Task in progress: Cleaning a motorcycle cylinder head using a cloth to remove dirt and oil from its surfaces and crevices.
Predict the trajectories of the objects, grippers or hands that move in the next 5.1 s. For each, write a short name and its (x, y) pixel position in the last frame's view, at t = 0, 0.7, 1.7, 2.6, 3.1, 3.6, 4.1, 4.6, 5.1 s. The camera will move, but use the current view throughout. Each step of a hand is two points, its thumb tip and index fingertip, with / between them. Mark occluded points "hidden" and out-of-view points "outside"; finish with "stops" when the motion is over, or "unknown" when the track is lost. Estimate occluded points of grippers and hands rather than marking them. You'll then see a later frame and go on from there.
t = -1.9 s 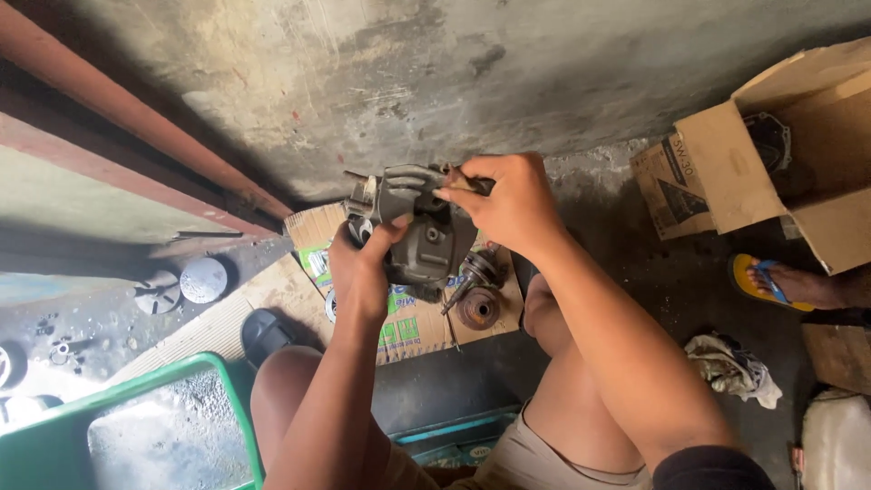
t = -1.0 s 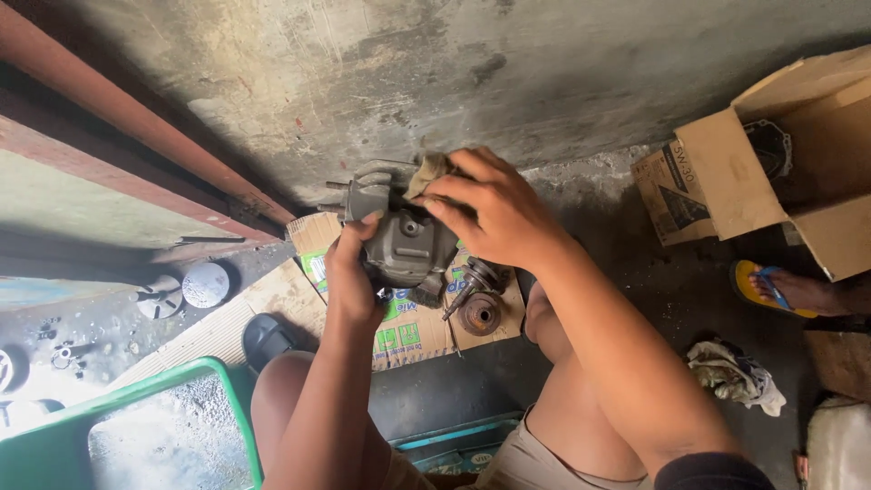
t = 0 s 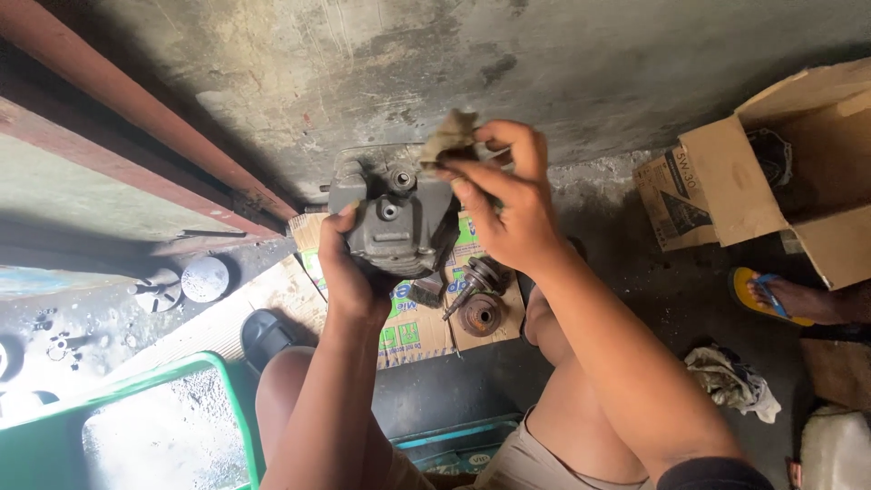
grey metal cylinder head: (389, 210) (378, 203) (371, 195) (375, 201) (383, 210) (384, 212) (398, 214) (397, 218) (404, 224)
small dirty brown cloth: (448, 140) (421, 163) (442, 192) (394, 198) (395, 209) (385, 217) (400, 219) (399, 229) (431, 229)
left hand: (350, 200)/(390, 201) (345, 199)/(375, 195) (339, 194)/(362, 192) (353, 206)/(370, 202) (362, 214)/(364, 221) (355, 208)/(372, 224) (364, 218)/(369, 223) (370, 212)/(373, 217) (400, 213)/(389, 213)
right hand: (461, 180)/(446, 163) (416, 224)/(414, 217) (466, 216)/(450, 228) (384, 260)/(363, 236) (388, 252)/(391, 253) (381, 264)/(367, 239) (395, 262)/(382, 216) (396, 265)/(390, 201) (440, 206)/(442, 201)

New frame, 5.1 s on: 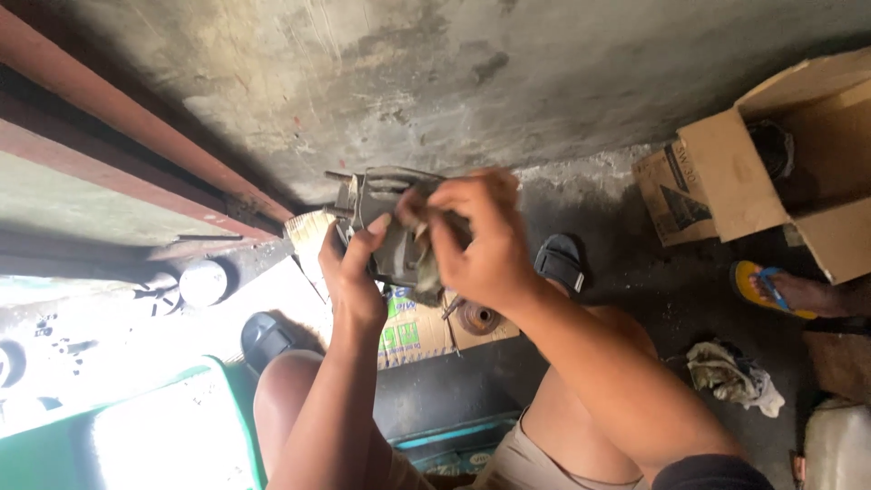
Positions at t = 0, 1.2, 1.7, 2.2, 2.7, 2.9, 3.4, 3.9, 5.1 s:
grey metal cylinder head: (396, 230) (410, 237) (410, 239) (397, 231) (402, 240) (404, 241) (420, 237) (420, 203) (407, 241)
small dirty brown cloth: (423, 234) (426, 179) (414, 190) (452, 165) (471, 199) (480, 206) (474, 191) (475, 191) (419, 177)
left hand: (391, 219)/(382, 218) (416, 229)/(385, 214) (419, 236)/(380, 215) (364, 223)/(373, 199) (340, 222)/(387, 201) (335, 220)/(379, 214) (371, 212)/(411, 206) (385, 203)/(390, 202) (403, 234)/(381, 197)
right hand: (432, 211)/(434, 206) (461, 183)/(438, 181) (427, 204)/(415, 199) (464, 176)/(450, 165) (448, 225)/(426, 184) (445, 238)/(423, 194) (434, 220)/(443, 208) (441, 198)/(456, 196) (420, 220)/(392, 166)

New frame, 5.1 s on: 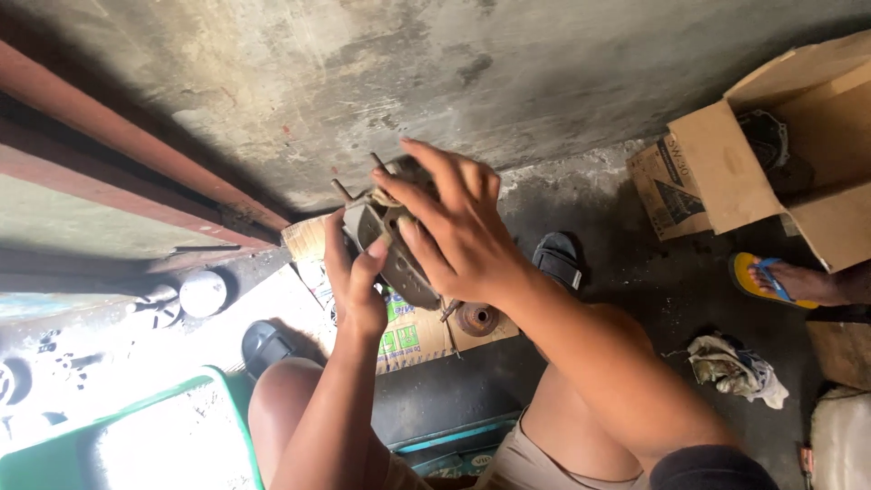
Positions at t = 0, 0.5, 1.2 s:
small dirty brown cloth: (404, 181) (392, 202) (404, 203)
left hand: (392, 238)/(371, 202) (397, 250)/(379, 214) (411, 243)/(376, 214)
right hand: (407, 224)/(378, 171) (409, 214)/(398, 212) (421, 208)/(403, 212)

